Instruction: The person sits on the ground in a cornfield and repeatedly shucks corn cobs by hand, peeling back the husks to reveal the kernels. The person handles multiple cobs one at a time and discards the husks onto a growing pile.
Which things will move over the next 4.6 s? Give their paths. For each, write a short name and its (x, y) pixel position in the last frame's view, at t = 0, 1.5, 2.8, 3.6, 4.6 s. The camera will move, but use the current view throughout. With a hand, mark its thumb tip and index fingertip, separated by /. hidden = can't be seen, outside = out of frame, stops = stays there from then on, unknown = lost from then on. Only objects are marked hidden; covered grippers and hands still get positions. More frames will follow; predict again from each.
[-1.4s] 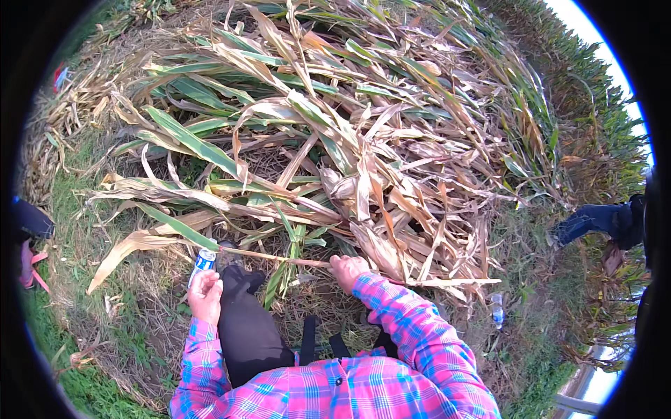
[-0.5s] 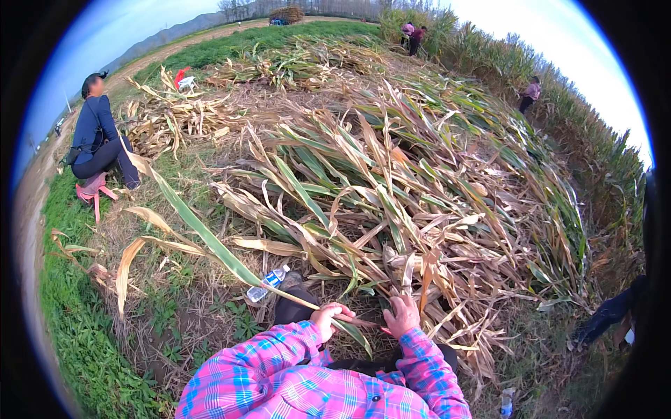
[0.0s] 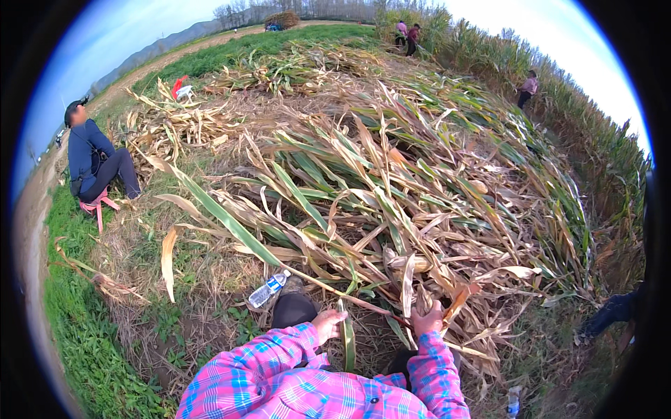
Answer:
thin corn stalk with a long green leaf: (362, 304) (380, 316) (355, 319) (351, 306) (345, 308)
small yellow corn cob: (428, 302) (399, 336) (398, 330) (415, 333) (384, 330)
left hand: (345, 312)/(347, 315) (382, 322)/(386, 320) (387, 332)/(375, 336) (360, 325)/(356, 323) (381, 302)/(381, 302)
right hand: (415, 309)/(430, 303) (386, 327)/(392, 322) (423, 307)/(413, 310) (452, 320)/(441, 320) (395, 333)/(387, 336)

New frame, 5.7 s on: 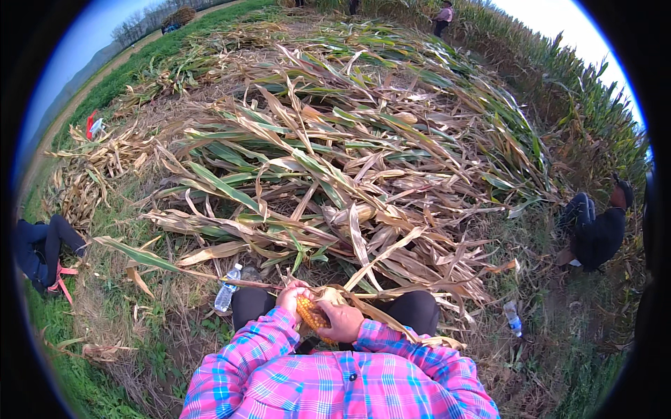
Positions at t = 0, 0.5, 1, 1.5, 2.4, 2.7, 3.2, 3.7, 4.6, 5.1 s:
thin corn stalk with a long green leaf: (275, 287) (294, 287) stops
small yellow corn cob: (312, 315) (326, 286) (307, 298) (307, 294) (348, 327) (425, 42) hidden hidden hidden hidden
left hand: (304, 290)/(304, 285) (316, 296)/(332, 290) (304, 287)/(321, 286) (301, 291)/(313, 283) (299, 289)/(299, 289) (305, 293)/(305, 292) (309, 300)/(309, 298) (320, 307)/(321, 304) (324, 312)/(325, 311) (321, 303)/(321, 300)
right hand: (319, 332)/(319, 309) (325, 307)/(328, 291) (328, 319)/(329, 318) (333, 301)/(334, 289) (354, 330)/(357, 317) (472, 112)/(501, 88) (359, 319)/(361, 312) (360, 296)/(362, 292) (379, 245)/(381, 245) (374, 242)/(379, 244)

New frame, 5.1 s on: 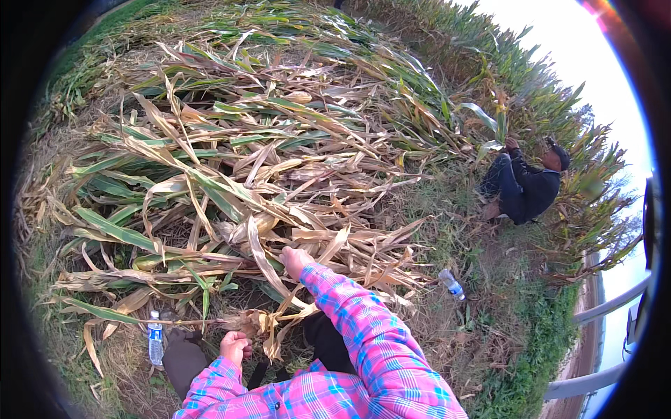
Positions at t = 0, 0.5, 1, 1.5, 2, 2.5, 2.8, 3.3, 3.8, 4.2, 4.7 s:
dry corn stalk with leaves: hidden (282, 250) (300, 225) (247, 236) (240, 272) (247, 281) (233, 307) (237, 295) (240, 290) (239, 298) (226, 310)
yellow corn cob: hidden (303, 257) (315, 259) (290, 272) (289, 314) (285, 323) (283, 326) (279, 326) (276, 323) (273, 326) (284, 309)
left hand: (247, 339)/(245, 335) (256, 345)/(253, 341) (270, 345)/(269, 342) (255, 323)/(253, 318) (278, 337)/(274, 325) (272, 345)/(273, 334) (274, 344)/(277, 337) (272, 352)/(271, 334) (268, 354)/(266, 332) (261, 349)/(263, 332) (223, 331)/(224, 322)
right hand: (282, 258)/(288, 257) (290, 277)/(291, 278) (300, 262)/(296, 267) (277, 292)/(280, 299) (275, 355)/(281, 351) (275, 358)/(282, 363) (277, 358)/(282, 366) (275, 357)/(279, 366) (274, 357)/(275, 367) (271, 355)/(279, 351) (308, 321)/(307, 326)

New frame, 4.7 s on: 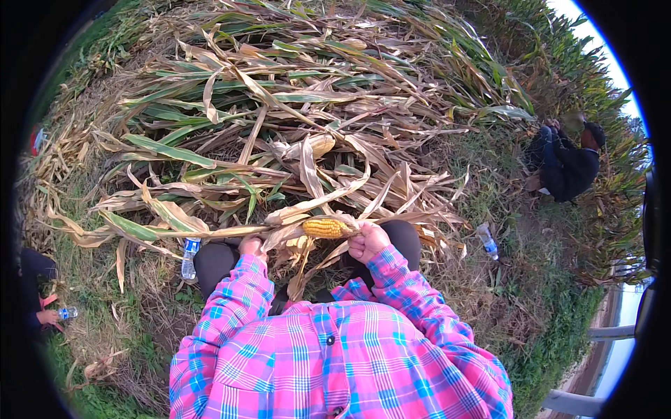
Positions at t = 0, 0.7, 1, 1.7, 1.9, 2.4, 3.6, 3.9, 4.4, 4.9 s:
yellow corn cob: (326, 227) (309, 241) (299, 224) (296, 251) (294, 257) (323, 245) outside (344, 3) hidden hidden
left hand: (263, 239)/(266, 231) (313, 246)/(305, 227) (284, 214)/(285, 212) (272, 224)/(293, 232) (269, 229)/(285, 232) (267, 228)/(275, 234) (266, 235)/(270, 240) (275, 240)/(278, 244) (290, 244)/(291, 249) (305, 255)/(305, 256)
right hand: (351, 226)/(349, 229) (321, 252)/(321, 247) (315, 273)/(312, 276) (309, 254)/(307, 243) (289, 267)/(288, 258) (315, 262)/(319, 248) (435, 25)/(463, 5) (342, 256)/(339, 249) (327, 259)/(326, 254) (328, 174)/(329, 172)

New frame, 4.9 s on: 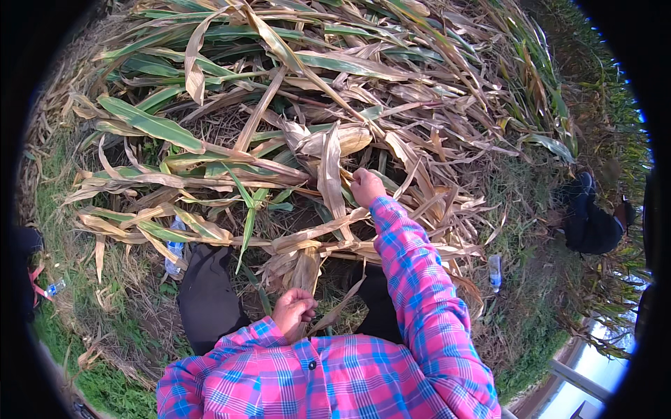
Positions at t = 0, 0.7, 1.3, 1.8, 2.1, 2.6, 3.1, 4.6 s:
corn stalk with a broad pale leaf: (335, 100) (290, 117) (199, 307) (196, 317) (194, 320) (192, 336) (189, 333) (234, 349)
large yellow corn cob: (340, 141) (335, 173) (285, 241) (300, 238) (303, 239) (300, 252) (301, 256) (340, 285)
left hand: (310, 299)/(310, 298) (307, 295)/(307, 293) (281, 258)/(276, 246) (281, 204)/(277, 181) (281, 204)/(274, 188) (280, 231)/(268, 219) (267, 239)/(259, 215) (303, 317)/(309, 310)
right hand: (354, 182)/(355, 177) (368, 181)/(370, 164) (306, 280)/(320, 259) (322, 286)/(332, 270) (325, 288)/(334, 268) (325, 287)/(334, 268) (324, 288)/(332, 270) (371, 224)/(360, 226)

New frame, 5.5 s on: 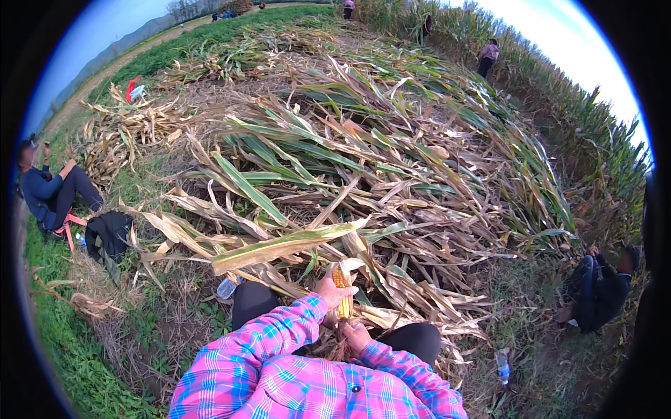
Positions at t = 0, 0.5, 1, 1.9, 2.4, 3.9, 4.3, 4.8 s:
corn stalk with a broad pale leaf: (288, 289) (297, 286) (303, 289) (292, 275) stops
large yellow corn cob: (342, 291) (333, 289) (322, 292) (315, 302) (323, 314) (322, 316) (318, 318) (315, 313)
left hand: (353, 287)/(339, 277) (347, 302)/(332, 283) (329, 282)/(321, 272) (315, 281)/(317, 279) (307, 276)/(314, 280) (296, 282)/(312, 289) (297, 284)/(306, 294) (288, 279)/(296, 287)
right hand: (339, 324)/(333, 325) (343, 320)/(349, 307) (323, 325)/(330, 303) (344, 323)/(339, 303) (321, 329)/(322, 314) (322, 333)/(329, 318) (321, 340)/(332, 320) (324, 338)/(333, 309)

